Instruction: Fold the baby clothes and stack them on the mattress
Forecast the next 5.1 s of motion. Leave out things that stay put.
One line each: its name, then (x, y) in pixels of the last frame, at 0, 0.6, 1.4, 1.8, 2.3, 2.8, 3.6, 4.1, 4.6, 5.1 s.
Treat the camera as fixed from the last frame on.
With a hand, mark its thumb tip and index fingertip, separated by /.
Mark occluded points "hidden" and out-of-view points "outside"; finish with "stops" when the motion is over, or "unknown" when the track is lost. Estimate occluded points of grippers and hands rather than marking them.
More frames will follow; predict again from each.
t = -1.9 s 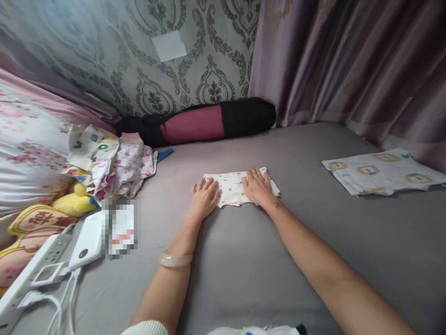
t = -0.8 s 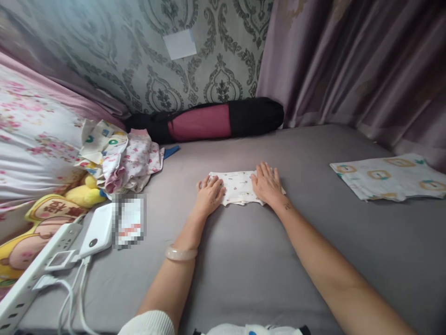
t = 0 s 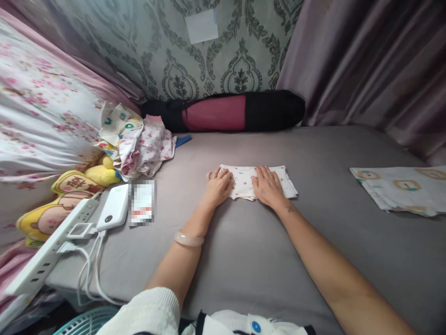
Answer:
folded white baby garment with small print: (254, 182) (254, 182) (254, 182) (254, 182) (254, 182) (254, 182) (256, 184) (254, 182) (253, 183) (264, 179)
left hand: (232, 182)/(234, 176) (227, 178)/(231, 174) (218, 180)/(226, 170) (215, 178)/(223, 169) (221, 178)/(227, 172) (235, 182)/(235, 174) (219, 174)/(216, 174) (225, 176)/(220, 179) (228, 177)/(223, 179) (243, 170)/(236, 171)
right hand: (254, 178)/(257, 169) (244, 177)/(248, 167) (236, 182)/(238, 171) (229, 190)/(228, 178) (234, 181)/(233, 171) (245, 177)/(249, 167) (279, 170)/(274, 171) (289, 179)/(290, 183) (283, 179)/(285, 179) (294, 173)/(293, 176)

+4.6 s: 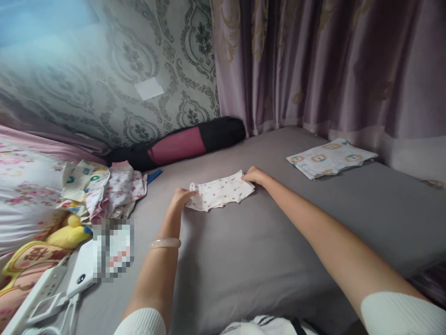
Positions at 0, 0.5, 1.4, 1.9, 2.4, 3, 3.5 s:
folded white baby garment with small print: (220, 192) (225, 186) (319, 158) (325, 156) (322, 162) (319, 163) (314, 163)
left hand: (198, 194)/(194, 197) (206, 183)/(202, 187) (302, 156)/(298, 159) (313, 154)/(310, 156) (310, 161)/(308, 165) (278, 176)/(273, 177) (245, 188)/(241, 189)
right hand: (243, 181)/(245, 180) (248, 174)/(248, 176) (350, 138)/(351, 134) (360, 135)/(359, 129) (346, 141)/(349, 140) (343, 151)/(347, 146) (343, 149)/(342, 150)

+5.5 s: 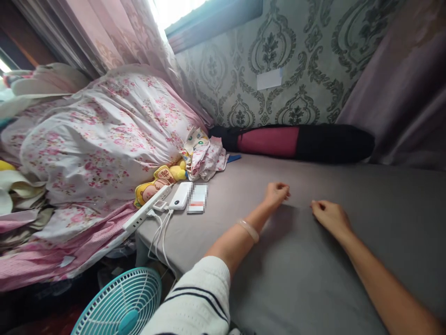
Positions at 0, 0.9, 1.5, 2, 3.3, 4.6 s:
pink and white long-sleeved baby shirt: (208, 159) (208, 159) (206, 159) (209, 156) (266, 190) (318, 198)
left hand: (290, 186)/(292, 188) (203, 161)/(197, 159) (208, 163)/(201, 162) (218, 142)/(215, 142) (291, 177)/(289, 184) (277, 176)/(281, 175)

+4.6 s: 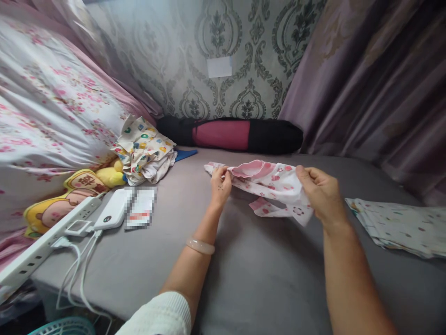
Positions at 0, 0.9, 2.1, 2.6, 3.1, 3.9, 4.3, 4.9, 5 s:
pink and white long-sleeved baby shirt: (268, 184) (250, 221) (257, 157) (256, 144) (257, 168) (252, 158) (259, 158) (265, 146) (264, 165)
left hand: (229, 171)/(232, 169) (232, 189)/(231, 186) (201, 97)/(206, 105) (217, 93)/(218, 99) (219, 99)/(213, 102) (223, 100)/(219, 105) (225, 104)/(220, 108) (223, 83)/(223, 91) (228, 102)/(223, 103)
right hand: (297, 168)/(294, 178) (256, 209)/(258, 207) (346, 141)/(338, 140) (354, 104)/(339, 109) (329, 111)/(327, 118) (328, 112)/(325, 113) (331, 107)/(324, 108) (358, 90)/(338, 95) (339, 108)/(326, 109)

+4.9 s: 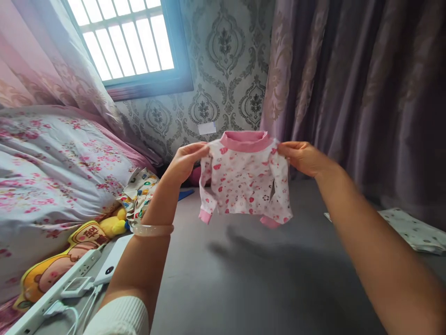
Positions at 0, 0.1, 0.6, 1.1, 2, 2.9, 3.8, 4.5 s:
pink and white long-sleeved baby shirt: (244, 180) (246, 193) (243, 190) (242, 194) (238, 179) (244, 250) (247, 241) (247, 243)
left hand: (212, 151)/(212, 152) (216, 159)/(213, 158) (215, 160)/(213, 161) (209, 160)/(209, 164) (209, 146)/(209, 147) (200, 174)/(198, 175) (216, 198)/(217, 198) (219, 201)/(219, 201)
right hand: (277, 149)/(273, 149) (273, 156)/(271, 155) (274, 158)/(271, 157) (281, 159)/(274, 160) (266, 142)/(267, 143) (270, 169)/(269, 171) (260, 195)/(260, 195) (256, 200)/(257, 202)

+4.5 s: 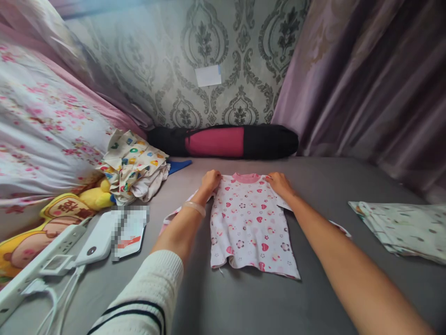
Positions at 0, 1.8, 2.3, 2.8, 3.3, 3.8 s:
left hand: (221, 177)/(221, 177) (176, 203)/(178, 202) (168, 183)/(169, 180) (172, 195)/(172, 179) (209, 233)/(203, 238) (216, 250)/(209, 256)
right hand: (266, 178)/(267, 180) (320, 226)/(326, 233) (343, 194)/(342, 191) (348, 195)/(341, 193) (288, 244)/(297, 256) (287, 258)/(299, 269)

